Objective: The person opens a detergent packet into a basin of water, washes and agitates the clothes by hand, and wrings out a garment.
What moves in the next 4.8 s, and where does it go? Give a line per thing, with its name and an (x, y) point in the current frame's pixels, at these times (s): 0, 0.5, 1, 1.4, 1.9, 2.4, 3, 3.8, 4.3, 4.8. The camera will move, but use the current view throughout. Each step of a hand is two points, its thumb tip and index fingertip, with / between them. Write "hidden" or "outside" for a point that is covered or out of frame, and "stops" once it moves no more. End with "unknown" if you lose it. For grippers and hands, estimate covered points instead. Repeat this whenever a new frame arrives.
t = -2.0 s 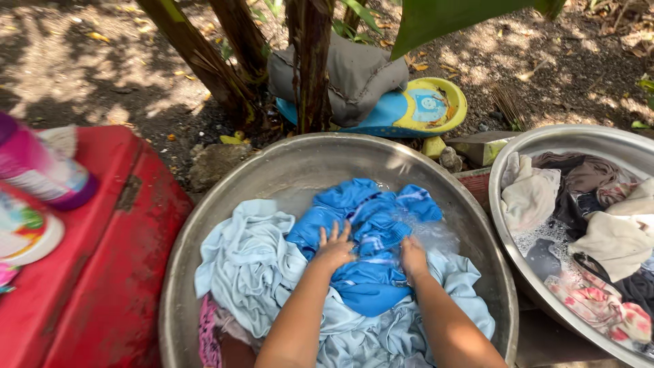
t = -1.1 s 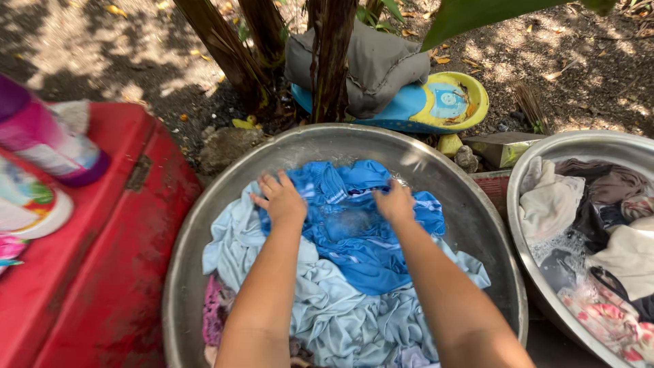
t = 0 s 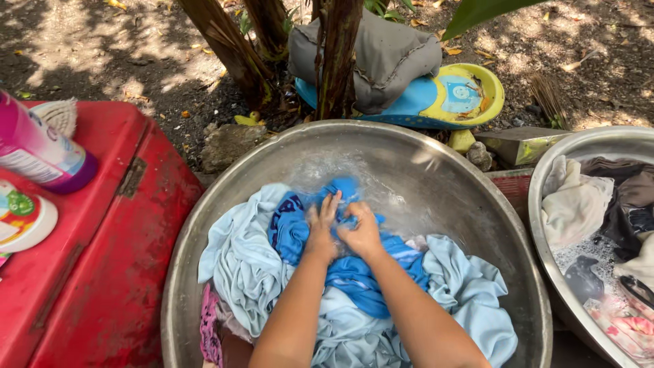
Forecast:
bright blue shirt: (342, 245) (355, 255) (353, 223) (356, 197) (362, 218) (361, 209) stops
pale blue garment: (322, 302) (322, 302) (322, 302) (322, 302) (322, 302) (322, 315) (332, 282) (324, 292) (319, 296) (302, 304)
left hand: (338, 240)/(337, 194) (370, 294)/(356, 251) (353, 214)/(343, 204) (324, 150)/(308, 132) (346, 215)/(347, 192) (358, 333)/(357, 294) (361, 267)/(353, 228) (406, 308)/(400, 276) (396, 335)/(384, 324) (373, 285)/(381, 282)
right hand: (341, 228)/(347, 217) (370, 213)/(401, 189) (392, 255)/(402, 240) (371, 157)/(389, 135) (368, 230)/(376, 208) (374, 332)/(374, 282) (372, 281)/(363, 237) (415, 277)/(448, 270) (398, 294)/(409, 284) (367, 318)/(384, 328)

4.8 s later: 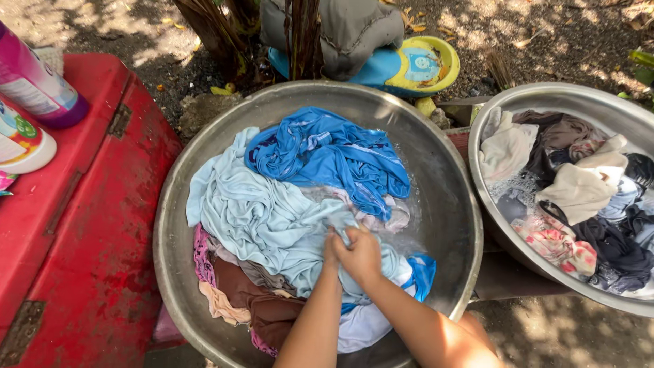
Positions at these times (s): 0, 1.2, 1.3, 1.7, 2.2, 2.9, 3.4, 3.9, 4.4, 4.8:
pale blue garment: (281, 223) (279, 217) (285, 214) (288, 214) (294, 212) (285, 210) (300, 207) (303, 205) (297, 212) (311, 210)
brown garment: (257, 304) (257, 304) (257, 304) (257, 304) (257, 304) (257, 304) (257, 304) (257, 304) (257, 304) (320, 301)
lavender and blue garment: (370, 317) (370, 317) (370, 317) (370, 317) (370, 317) (370, 317) (377, 287) (389, 267) (393, 274) (394, 254)
left hand: (343, 217)/(351, 219) (352, 216)/(354, 218) (353, 213)/(360, 215) (358, 208)/(347, 205) (364, 230)/(362, 199) (362, 195)/(351, 187) (385, 295)/(375, 235) (387, 228)/(369, 209) (379, 237)/(390, 208) (333, 302)/(342, 256)
right hand: (337, 235)/(351, 245) (383, 200)/(396, 195) (359, 208)/(372, 205) (366, 191)/(380, 198) (365, 207)/(380, 185) (365, 226)/(381, 187) (390, 212)/(396, 184) (388, 209)/(418, 181) (386, 228)/(406, 199) (388, 221)/(412, 194)

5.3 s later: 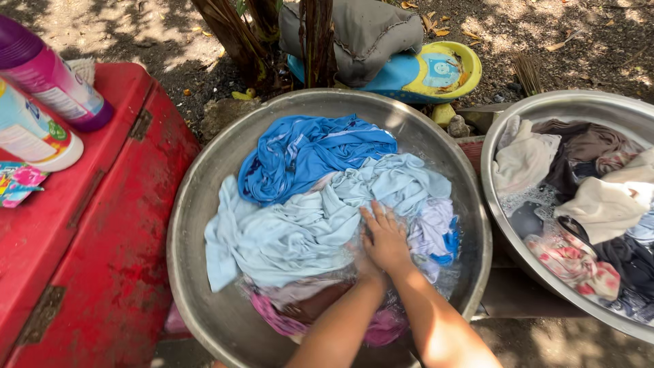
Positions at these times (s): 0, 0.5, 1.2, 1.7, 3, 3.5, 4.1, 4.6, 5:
pale blue garment: (317, 217) (312, 230) (312, 230) (312, 230) (323, 227) (322, 228) (326, 225) (329, 222) (329, 218)
brown garment: (322, 300) (367, 295) (395, 246) (357, 264) (396, 258) stops
left hand: (390, 270)/(386, 245) (369, 288)/(370, 246) (371, 254)/(371, 230) (346, 239)/(361, 237) (319, 267)/(303, 231) (368, 276)/(366, 251) (292, 235)/(300, 235) (300, 241)/(279, 232) (299, 240)/(303, 239)
right hand: (364, 242)/(362, 211) (374, 269)/(399, 237) (416, 222)/(417, 223) (360, 256)/(364, 256) (329, 289)/(323, 257) (364, 241)/(375, 231) (268, 284)/(282, 282) (294, 242)/(301, 230) (286, 234)/(298, 220)

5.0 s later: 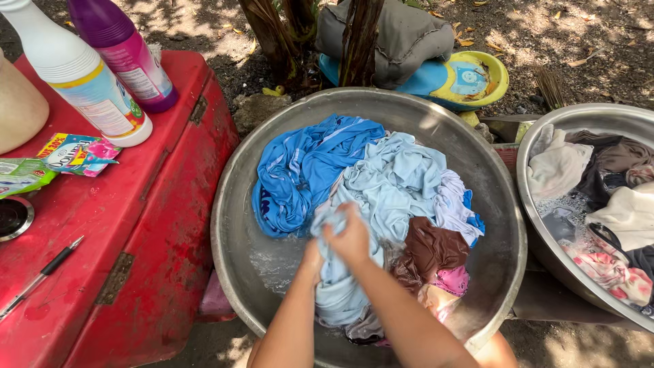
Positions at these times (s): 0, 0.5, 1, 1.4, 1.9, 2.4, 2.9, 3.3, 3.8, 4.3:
bright blue shirt: (307, 169) (307, 169) (307, 169) (304, 183) (304, 198) (297, 201) stops
pale blue garment: (368, 215) (369, 219) (368, 227) (365, 227) (374, 229) (372, 222) (366, 208) stops
brown garment: (431, 251) (431, 251) (431, 251) (431, 251) (431, 251) (431, 251) (442, 232) (418, 240) (423, 263) (413, 271)
left hand: (333, 235)/(334, 235) (336, 241)/(342, 212) (345, 269)/(340, 242) (304, 216)/(289, 188) (329, 258)/(304, 242) (382, 304)/(381, 234) (364, 272)/(358, 216) (409, 279)/(401, 228) (372, 319)/(393, 287) (397, 294)/(402, 270)
right hand: (327, 227)/(339, 214) (359, 254)/(364, 219) (358, 238)/(365, 207) (347, 251)/(353, 212) (384, 239)/(389, 197) (418, 299)/(397, 234) (412, 277)/(423, 210) (414, 278)/(413, 222) (412, 242)/(422, 226) (419, 257)/(420, 243)

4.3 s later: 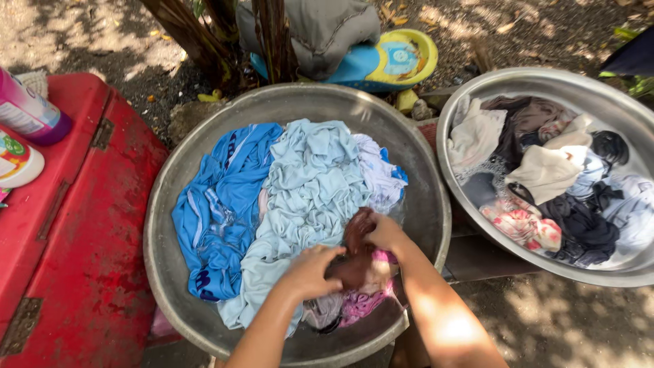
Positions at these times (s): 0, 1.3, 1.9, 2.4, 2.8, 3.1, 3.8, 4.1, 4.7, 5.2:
brown garment: (355, 250) (378, 256) (390, 209) stops
white and red floral garment: (522, 225) (522, 225) (525, 225) (488, 227) (503, 229) (507, 187) (548, 124) (516, 147) (527, 195) (594, 140)
left hand: (338, 276)/(343, 252) (380, 223)/(372, 215) (537, 216)/(552, 197) (479, 229)/(477, 210) (496, 213)/(492, 211) (496, 145)/(481, 147) (543, 101)/(511, 90) (526, 182)/(498, 159) (552, 203)/(521, 192) outside/(643, 104)
right hand: (369, 235)/(370, 221) (394, 208)/(394, 205) (509, 224)/(531, 200) (491, 229)/(499, 219) (499, 225)/(501, 225) (545, 200)/(538, 200) (597, 176)/(587, 178) (591, 169)/(588, 169) (573, 197)/(537, 187) (563, 159)/(546, 175)

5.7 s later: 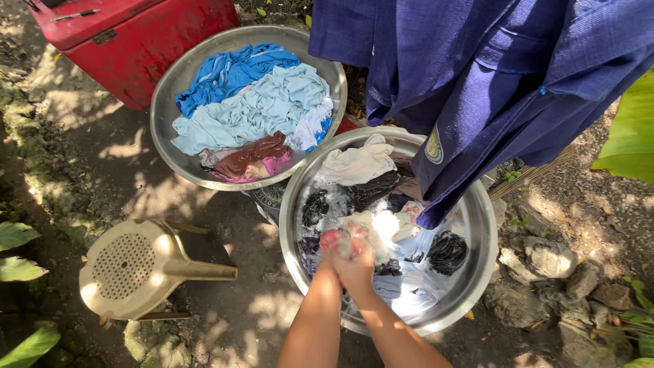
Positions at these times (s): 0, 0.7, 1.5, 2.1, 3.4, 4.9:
white and red floral garment: (349, 237) (371, 232) (364, 234) (362, 237) (375, 245) (392, 227)
left hand: (352, 225)/(357, 222) (359, 252)/(344, 244) (346, 223)/(352, 223) (348, 251)/(346, 229) (371, 244)/(353, 213) (393, 212)/(388, 212)
right hand: (338, 242)/(336, 237) (357, 261)/(360, 239) (344, 243)/(342, 239) (358, 254)/(359, 235) (399, 243)/(396, 236) (401, 219)/(388, 219)

